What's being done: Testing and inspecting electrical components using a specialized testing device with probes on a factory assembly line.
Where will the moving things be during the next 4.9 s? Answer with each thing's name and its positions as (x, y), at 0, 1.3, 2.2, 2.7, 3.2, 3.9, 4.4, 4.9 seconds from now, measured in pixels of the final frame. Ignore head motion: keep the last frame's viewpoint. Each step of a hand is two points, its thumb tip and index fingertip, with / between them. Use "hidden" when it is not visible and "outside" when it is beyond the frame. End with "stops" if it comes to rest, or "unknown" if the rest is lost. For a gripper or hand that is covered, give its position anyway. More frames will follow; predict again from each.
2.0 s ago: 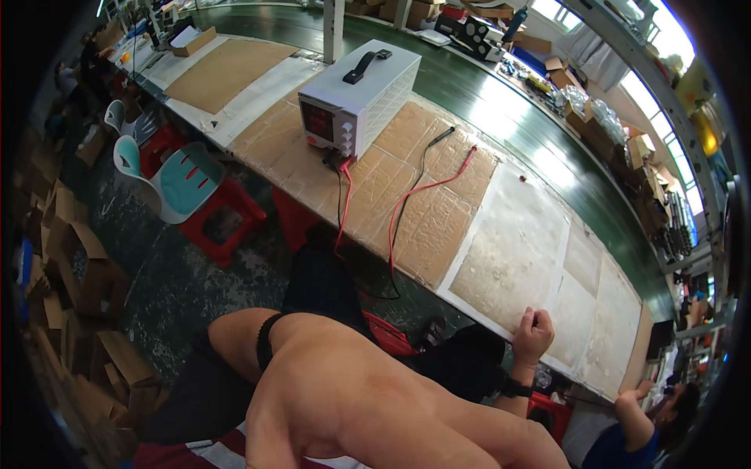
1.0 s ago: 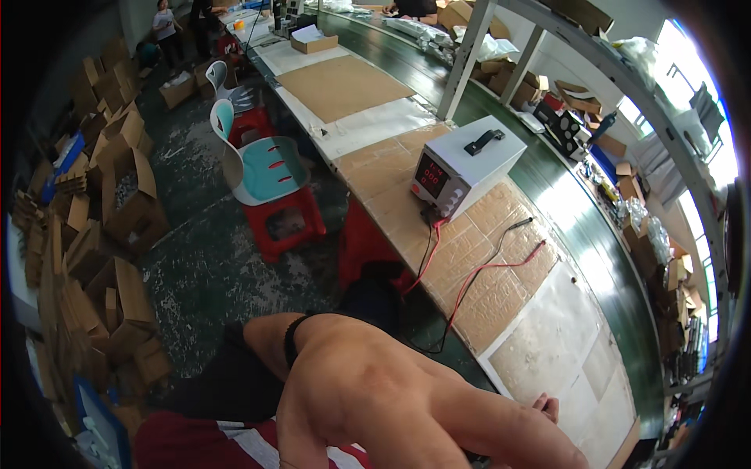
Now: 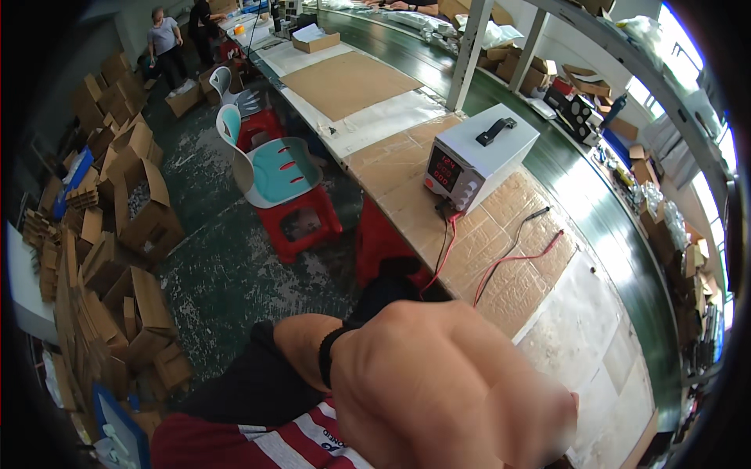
left hand: outside outside outside outside outside outside outside (529, 442)/(542, 440)

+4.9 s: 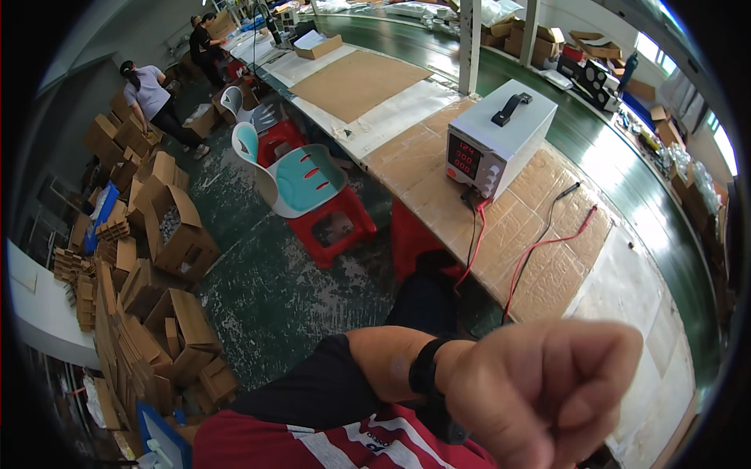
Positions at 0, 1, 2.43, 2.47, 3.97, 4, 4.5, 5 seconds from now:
left hand: outside outside outside (453, 458)/outside (523, 360)/(504, 357) (522, 360)/(503, 356) (505, 408)/(509, 394) (521, 385)/(513, 385)

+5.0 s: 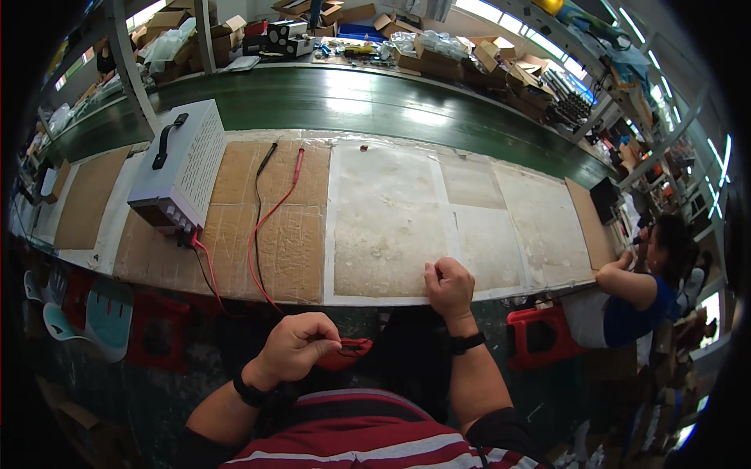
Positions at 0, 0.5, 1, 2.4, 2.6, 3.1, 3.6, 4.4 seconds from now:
left hand: (339, 345)/(330, 351) (342, 321)/(340, 329) (355, 345)/(359, 336) (339, 377)/(372, 329) (348, 375)/(365, 331) (353, 373)/(364, 326) (378, 356)/(370, 289) (347, 320)/(329, 317)
right hand: (429, 263)/(438, 275) (419, 274)/(426, 283) (355, 335)/(354, 319) (366, 325)/(352, 319) (358, 330)/(354, 327) (361, 332)/(360, 339) (377, 295)/(373, 290) (357, 340)/(357, 338)

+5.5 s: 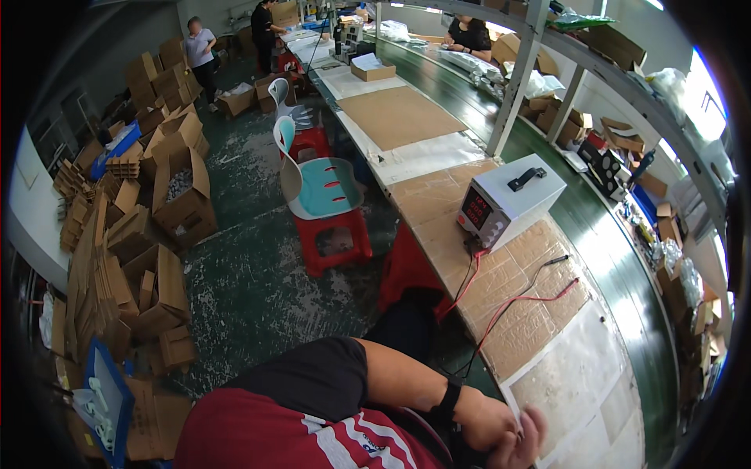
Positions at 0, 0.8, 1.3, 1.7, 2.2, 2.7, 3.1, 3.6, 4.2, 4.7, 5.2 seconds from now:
left hand: (491, 446)/(497, 444) (496, 424)/(538, 420) unknown
right hand: (511, 431)/(522, 414) (544, 429)/(539, 432) (572, 430)/(565, 431) (573, 402)/(566, 398) (576, 391)/(566, 393) (574, 409)/(561, 410) (561, 424)/(559, 419) (551, 416)/(553, 413) (546, 416)/(548, 414) stops

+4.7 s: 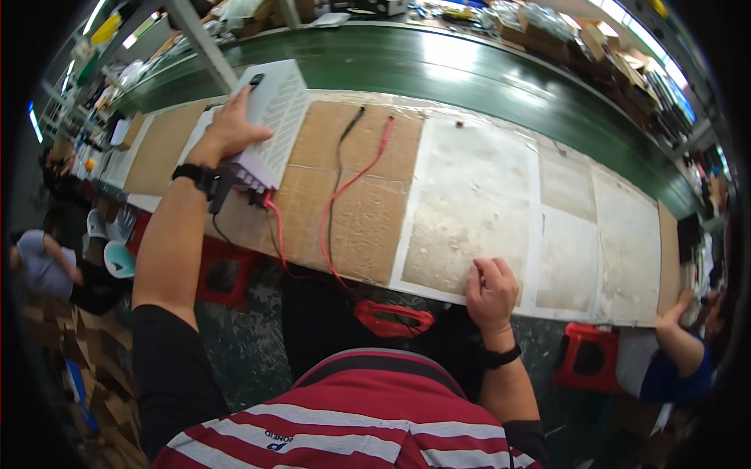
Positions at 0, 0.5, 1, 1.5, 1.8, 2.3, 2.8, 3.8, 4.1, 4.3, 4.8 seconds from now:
left hand: (263, 132)/(245, 84) (262, 118)/(239, 81) (395, 174)/(391, 134) (400, 152)/(388, 119) (383, 140)/(374, 117) (363, 127)/(366, 110) (385, 140)/(384, 114) (424, 296)/(420, 255) (421, 296)/(423, 262) (420, 298)/(424, 264) (421, 293)/(419, 256)
right hand: (478, 266)/(479, 263) (474, 267)/(476, 262) (472, 265)/(474, 263) (475, 265)/(476, 261) (475, 265)/(475, 263) (466, 263)/(470, 267) (465, 260)/(469, 263) (464, 275)/(469, 269) (460, 281)/(466, 272) unknown

